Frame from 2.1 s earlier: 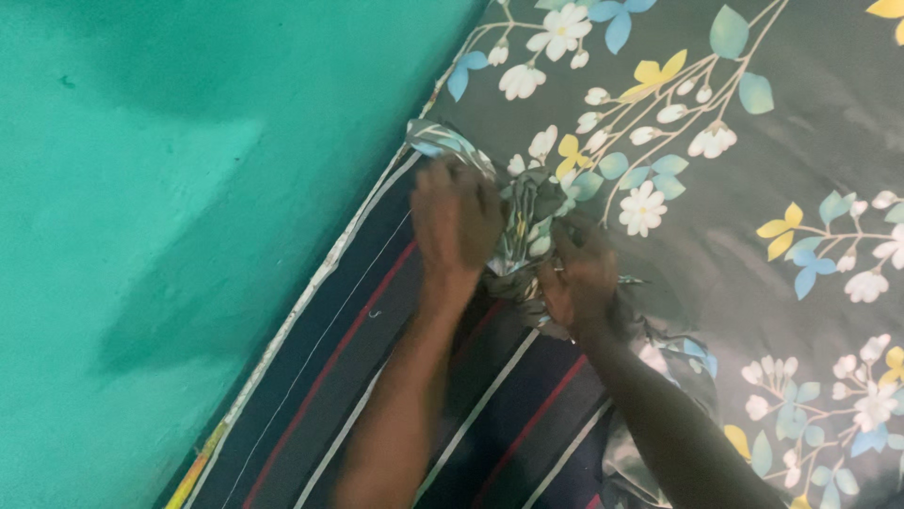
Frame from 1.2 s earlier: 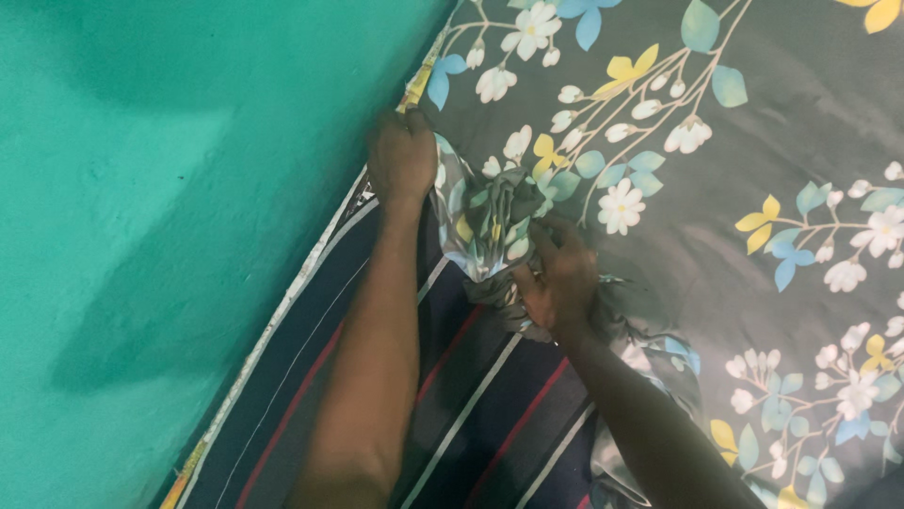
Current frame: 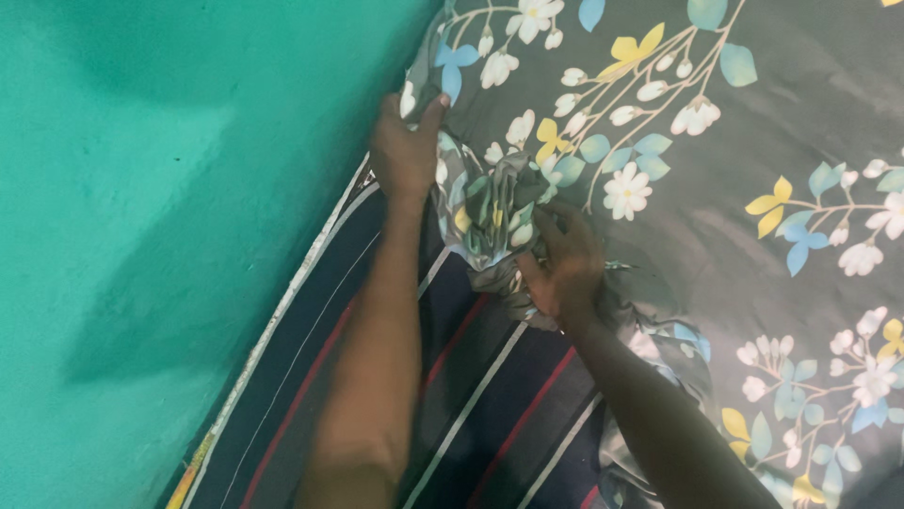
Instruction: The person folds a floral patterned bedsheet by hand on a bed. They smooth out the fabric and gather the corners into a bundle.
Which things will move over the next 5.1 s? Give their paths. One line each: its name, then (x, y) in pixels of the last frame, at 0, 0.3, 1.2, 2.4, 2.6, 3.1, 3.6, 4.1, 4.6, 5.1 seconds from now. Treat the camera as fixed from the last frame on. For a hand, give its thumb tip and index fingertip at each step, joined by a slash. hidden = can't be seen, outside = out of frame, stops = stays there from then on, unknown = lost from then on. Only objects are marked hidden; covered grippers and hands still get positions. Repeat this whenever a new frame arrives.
grey floral bedsheet: (706, 177) (706, 183) (704, 202) (723, 308) (723, 299) (764, 319) (772, 322) (782, 321) (814, 343) (793, 314)
left hand: (444, 100)/(412, 104) (453, 124)/(432, 114) (463, 149)/(447, 109) (564, 363)/(545, 286) (566, 354)/(530, 259) (624, 347)/(593, 284) (694, 457)/(659, 370) outside/(794, 503) outside/(731, 463) (704, 458)/(714, 442)
right hand: (518, 246)/(534, 209) (518, 242)/(536, 209) (527, 252)/(545, 211) (553, 348)/(593, 292) (602, 412)/(643, 339) (723, 430)/(759, 376) (778, 505)/(856, 448) outside outside outside

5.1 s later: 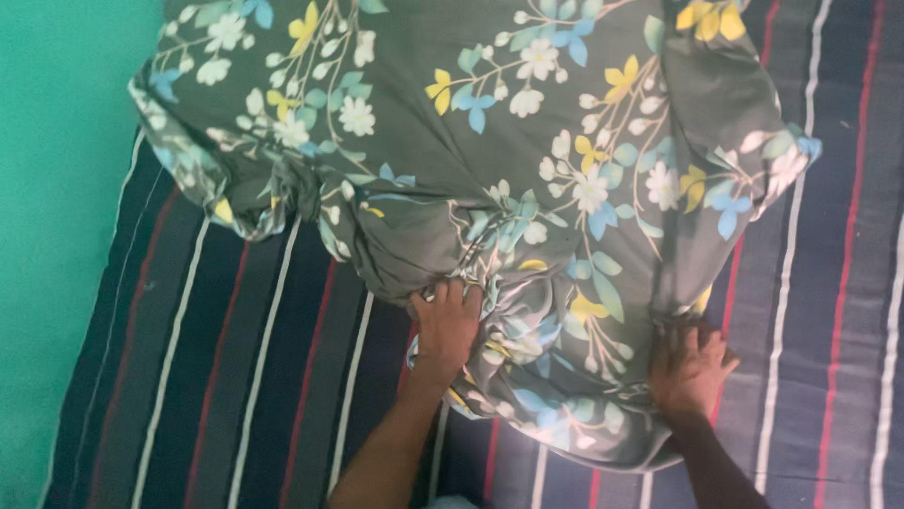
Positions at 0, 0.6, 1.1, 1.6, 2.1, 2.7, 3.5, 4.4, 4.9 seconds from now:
grey floral bedsheet: (494, 163) (474, 171) (480, 182) (473, 185) (475, 167) (480, 149) (536, 101) (503, 99) (538, 127)
left hand: (472, 309)/(475, 291) (485, 311)/(475, 291) (507, 343)/(480, 305) (512, 388)/(516, 316) (512, 310)/(513, 279) (603, 306)/(567, 253) (610, 305)/(569, 252) (610, 298)/(569, 251) (736, 247)/(706, 202)
right hand: (659, 343)/(691, 321) (660, 353)/(673, 333) (638, 350)/(683, 323) (601, 424)/(646, 358) (651, 328)/(665, 307) (634, 312)/(670, 258) (774, 292)/(800, 216) (721, 234)/(738, 167) (730, 258)/(740, 198)

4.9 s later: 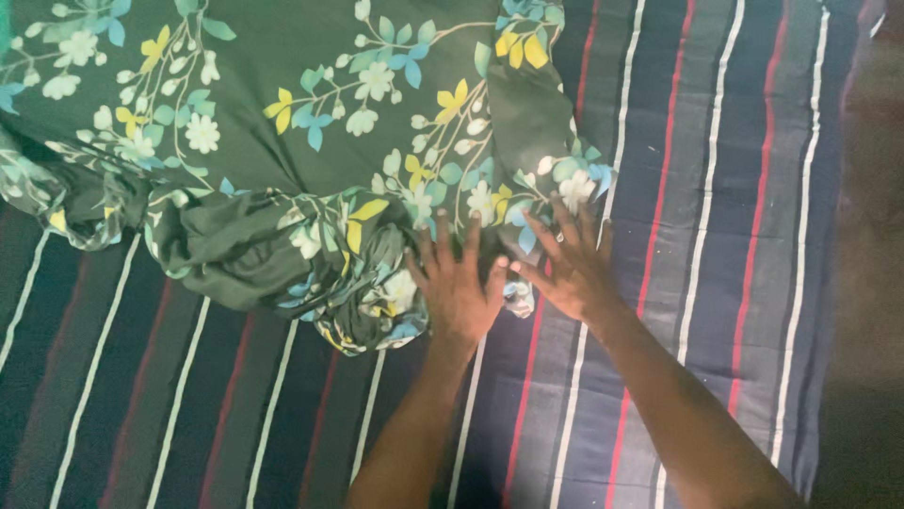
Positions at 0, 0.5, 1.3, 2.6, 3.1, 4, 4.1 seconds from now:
grey floral bedsheet: (304, 141) (336, 125) (332, 89) (324, 72) (343, 112) (444, 162) (446, 169)
left hand: (503, 259)/(474, 216) (532, 248)/(495, 205) (526, 245)/(489, 207) (524, 251)/(488, 213) (526, 247)/(489, 212) (560, 249)/(506, 233) (559, 248)/(507, 230)
right hand: (514, 270)/(527, 213) (555, 237)/(561, 178) (579, 223)/(562, 173) (583, 213)/(569, 163) (586, 216)/(569, 172) (589, 235)/(579, 174) (587, 234)/(578, 172)

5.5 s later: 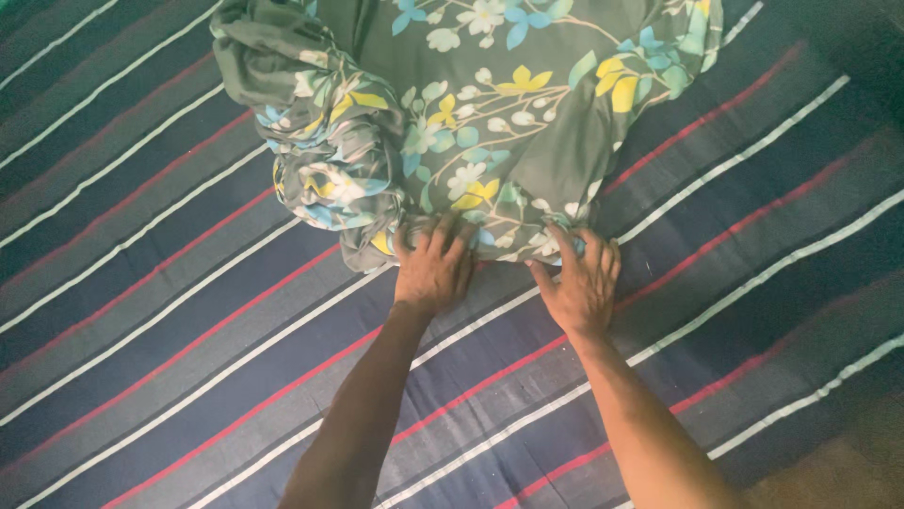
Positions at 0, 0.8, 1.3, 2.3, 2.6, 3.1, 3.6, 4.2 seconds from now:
grey floral bedsheet: (459, 113) (467, 88) (470, 86) (440, 3) stops
left hand: (469, 258)/(467, 223) (456, 244)/(414, 206) (447, 243)/(415, 231) (503, 246)/(453, 224) (598, 180)/(564, 145) (679, 146)/(632, 111) (780, 109)/(704, 67) outside/(872, 88)
right hand: (531, 264)/(553, 224) (539, 250)/(538, 194) (539, 229)/(540, 198) (559, 195)/(547, 151) (641, 150)/(639, 103) (703, 136)/(695, 81) (796, 126)/(798, 48) outside

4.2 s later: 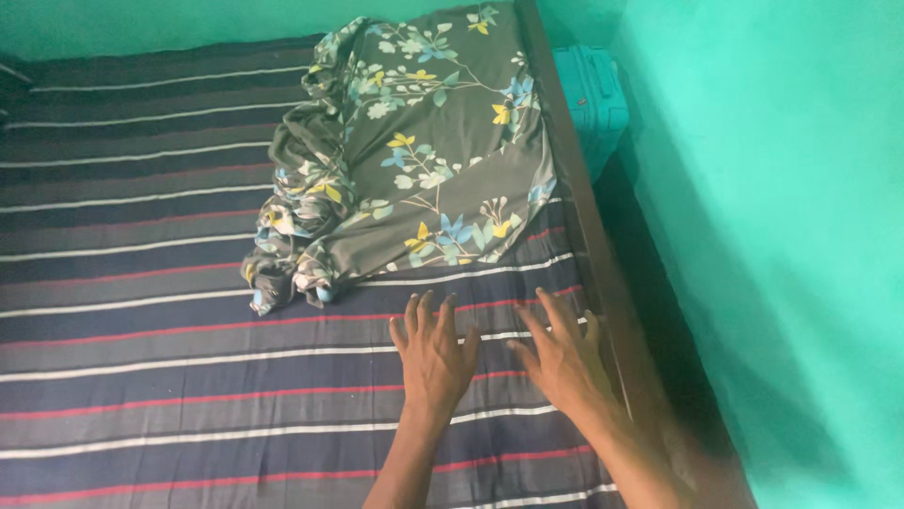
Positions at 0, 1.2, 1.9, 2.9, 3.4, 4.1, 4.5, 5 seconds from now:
left hand: (475, 329)/(449, 297) (573, 308)/(551, 284) (539, 239)/(517, 223) (537, 238)/(516, 222) stops
right hand: (513, 347)/(521, 306) (649, 293)/(644, 263) (575, 203)/(568, 190) (545, 206)/(524, 184) (542, 207)/(524, 183) (544, 207)/(536, 190) (543, 208)/(535, 190) (546, 191)/(543, 186)

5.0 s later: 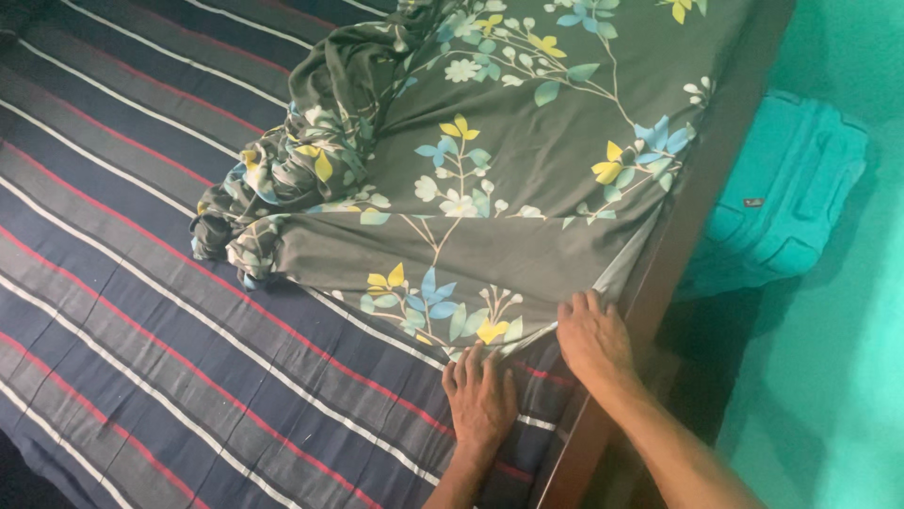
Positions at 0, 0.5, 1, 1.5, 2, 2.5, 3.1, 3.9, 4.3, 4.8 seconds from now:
grey floral bedsheet: (466, 170) (464, 173) (457, 168) (459, 176) (447, 186) (441, 186) (441, 182) stops
left hand: (509, 368)/(494, 345) (553, 322)/(551, 307) (580, 302)/(583, 287) (589, 221)/(592, 212) (636, 242)/(627, 243) (633, 233)/(639, 231) (636, 232)/(644, 219) (637, 230)/(647, 208) (648, 219)/(669, 187) (645, 213)/(649, 201)
right hand: (567, 325)/(569, 314) (569, 327)/(570, 308) (573, 260)/(620, 247) (608, 234)/(641, 231) (581, 246)/(595, 236) (584, 240)/(596, 231) (570, 246)/(579, 234) (569, 253)/(575, 239) (571, 250)/(578, 236) (583, 246)/(590, 232)

